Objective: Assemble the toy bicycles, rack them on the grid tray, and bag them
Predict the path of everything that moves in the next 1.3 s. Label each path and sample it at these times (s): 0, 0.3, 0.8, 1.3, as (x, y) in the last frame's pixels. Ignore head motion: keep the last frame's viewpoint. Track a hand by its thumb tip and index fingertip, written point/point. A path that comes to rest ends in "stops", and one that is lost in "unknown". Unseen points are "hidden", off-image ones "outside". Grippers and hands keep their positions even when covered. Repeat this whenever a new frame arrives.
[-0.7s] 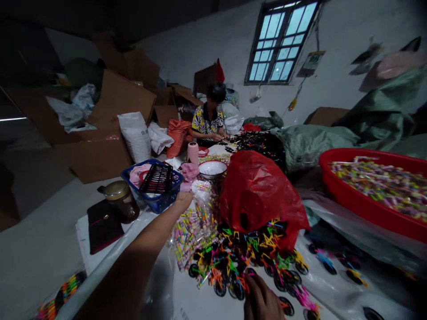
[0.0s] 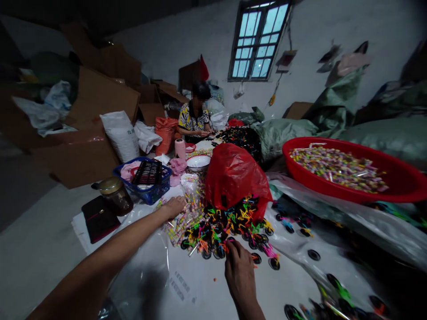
bunch of candy tubes: hidden hidden (199, 225) (197, 237)
left hand: (183, 210)/(184, 206) (188, 211)/(185, 207) (205, 228)/(202, 231) (209, 252)/(206, 243)
right hand: (230, 254)/(227, 241) (233, 255)/(227, 241) (230, 289)/(225, 268) (294, 268)/(290, 256)

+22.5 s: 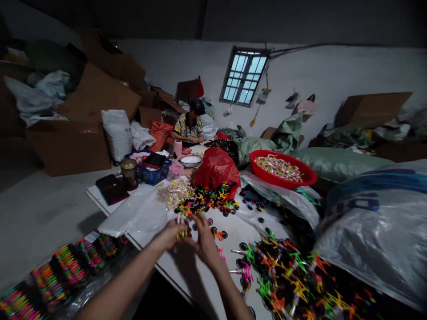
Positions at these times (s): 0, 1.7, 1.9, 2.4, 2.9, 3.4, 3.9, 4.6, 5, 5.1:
bunch of candy tubes: (181, 231) (184, 243) (188, 245) (194, 249) (197, 257) (201, 248) (193, 251) (184, 252) (198, 255) (201, 251)
orange and pink toy bicycle: hidden (205, 240) (203, 248) (216, 254) (236, 253) hidden hidden hidden hidden hidden
orange and yellow toy bicycle: hidden (224, 233) (224, 233) (224, 233) (224, 233) (229, 226) (211, 251) (289, 241) hidden hidden
left hand: (190, 228)/(188, 223) (195, 243)/(191, 238) (199, 248)/(195, 248) (208, 256)/(202, 256) (209, 260)/(203, 259) (210, 249)/(207, 250) (205, 253)/(202, 252) (200, 252)/(193, 249) (207, 247)/(202, 245) (209, 241)/(204, 241)
right hand: (189, 241)/(193, 220) (205, 232)/(206, 242) (206, 242)/(206, 251) (216, 250)/(215, 259) (242, 251)/(242, 259) (228, 229)/(226, 233) (213, 247)/(213, 258) (273, 240)/(272, 236) (213, 225)/(213, 222) (217, 227)/(216, 226)

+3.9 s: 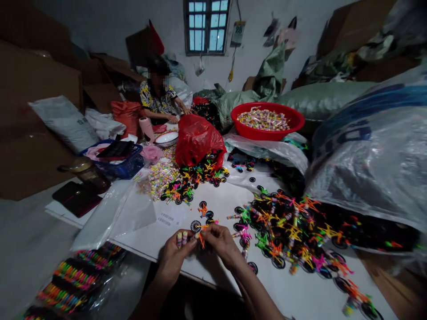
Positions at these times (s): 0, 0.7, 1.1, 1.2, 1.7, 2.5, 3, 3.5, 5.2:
bunch of candy tubes: (182, 238) (175, 241) (190, 239) (193, 234) (183, 233) (189, 247) (195, 258) (183, 252) hidden
orange and yellow toy bicycle: (202, 233) (283, 200) hidden hidden hidden hidden hidden hidden hidden
orange and blue toy bicycle: (205, 211) (205, 211) (204, 203) (203, 213) (203, 236) (208, 243) (214, 241) hidden hidden
left hand: (196, 237)/(193, 235) (191, 236)/(185, 232) (197, 230)/(194, 226) (198, 223)/(195, 221) (193, 230)/(191, 228) (203, 247)/(203, 245) (207, 254)/(207, 254) (193, 244)/(187, 234) (158, 192)/(158, 189)
right hand: (202, 231)/(205, 239) (265, 202)/(264, 198) (202, 203)/(202, 199) (205, 205)/(205, 203) (201, 240)/(204, 243) (208, 239)/(209, 248) (208, 244)/(211, 255) unknown

